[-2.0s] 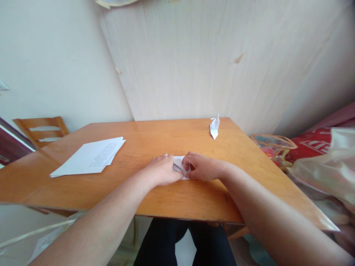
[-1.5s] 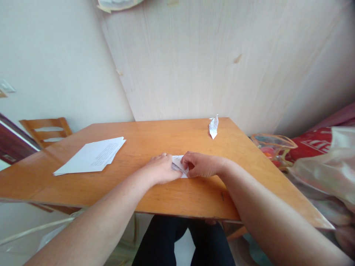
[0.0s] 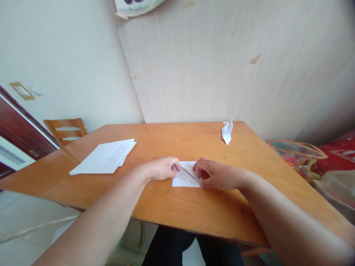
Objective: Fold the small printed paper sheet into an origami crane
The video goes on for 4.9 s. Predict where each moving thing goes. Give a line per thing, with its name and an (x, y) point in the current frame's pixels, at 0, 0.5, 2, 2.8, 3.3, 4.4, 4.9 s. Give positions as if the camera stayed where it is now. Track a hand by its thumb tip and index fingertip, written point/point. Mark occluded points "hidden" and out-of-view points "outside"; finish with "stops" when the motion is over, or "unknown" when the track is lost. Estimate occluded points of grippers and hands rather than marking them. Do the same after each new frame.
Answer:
small folded printed paper: (186, 174) (186, 174) (188, 175) (186, 171) (186, 163) (189, 169) (190, 168)
left hand: (175, 176)/(180, 174) (173, 166)/(174, 166) (182, 173)/(188, 170) (180, 170)/(179, 165) (179, 161)/(178, 159) (174, 177)/(180, 177) (183, 172)/(179, 178)
right hand: (206, 184)/(201, 181) (207, 184)/(201, 181) (201, 165)/(201, 164) (189, 167)/(191, 164) (195, 165)/(194, 165) (208, 182)/(200, 177) (209, 179)/(205, 180)

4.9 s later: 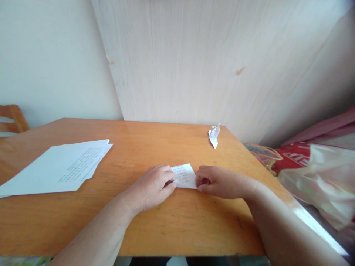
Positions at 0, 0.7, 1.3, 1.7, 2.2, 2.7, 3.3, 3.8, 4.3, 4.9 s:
left hand: (176, 183)/(171, 190) (176, 180)/(169, 186) (177, 178)/(171, 185) (177, 179)/(170, 185) (178, 178)/(171, 184) (177, 178)/(171, 182) (175, 179)/(172, 181) (174, 178)/(172, 181) (175, 180)/(179, 183) (194, 184)/(179, 177)
right hand: (203, 188)/(199, 189) (202, 188)/(201, 189) (201, 184)/(205, 188) (200, 184)/(205, 187) (202, 186)/(205, 189) (202, 186)/(203, 183) stops

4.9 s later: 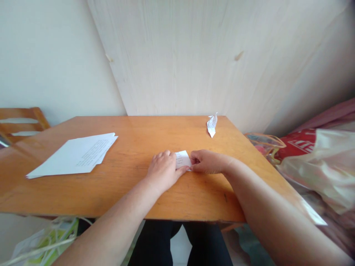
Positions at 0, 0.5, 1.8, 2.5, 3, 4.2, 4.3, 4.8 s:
left hand: (187, 167)/(175, 163) (182, 165)/(173, 164) (167, 163)/(172, 165) (170, 163)/(171, 166) (176, 164)/(176, 164) (188, 167)/(178, 160) stops

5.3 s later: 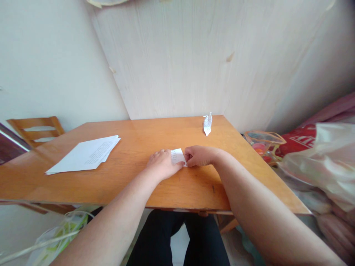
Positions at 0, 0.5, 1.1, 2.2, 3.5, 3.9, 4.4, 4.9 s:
small folded printed paper: (176, 157) (177, 157) (175, 158) (171, 163) stops
left hand: (184, 163)/(173, 158) (187, 164)/(173, 158) (177, 164)/(172, 163) (160, 166)/(171, 162) (159, 174)/(164, 168) (158, 174)/(165, 168) (162, 171)/(164, 169) (161, 173)/(165, 169)
right hand: (192, 166)/(190, 165) (191, 164)/(190, 164) (187, 150)/(180, 141) (189, 166)/(179, 165) (176, 159)/(180, 164) (176, 159)/(181, 162) stops

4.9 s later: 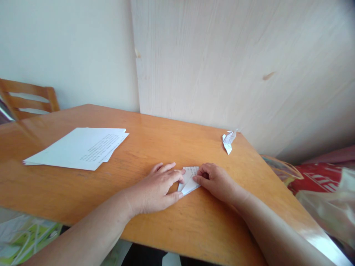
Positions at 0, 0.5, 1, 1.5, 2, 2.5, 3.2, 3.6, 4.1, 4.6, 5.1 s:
left hand: (180, 194)/(184, 188) (182, 194)/(193, 186) (182, 195)/(193, 187) (183, 195)/(195, 187) (182, 194)/(194, 186) (180, 191)/(194, 189) (177, 191)/(192, 187) stops
right hand: (197, 177)/(202, 181) (196, 178)/(201, 180) (203, 174)/(201, 176) (206, 200)/(197, 199) (203, 203)/(197, 199) (198, 202)/(196, 201) (194, 207)/(186, 203) (191, 210)/(184, 204) (189, 211)/(183, 207) stops

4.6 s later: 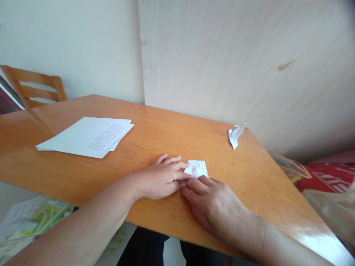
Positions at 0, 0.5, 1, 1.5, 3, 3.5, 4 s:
right hand: (192, 201)/(187, 198) (192, 201)/(184, 198) (192, 201)/(185, 199) (189, 204)/(181, 201) (200, 176)/(206, 175) (210, 178)/(207, 175) (211, 169)/(207, 168)

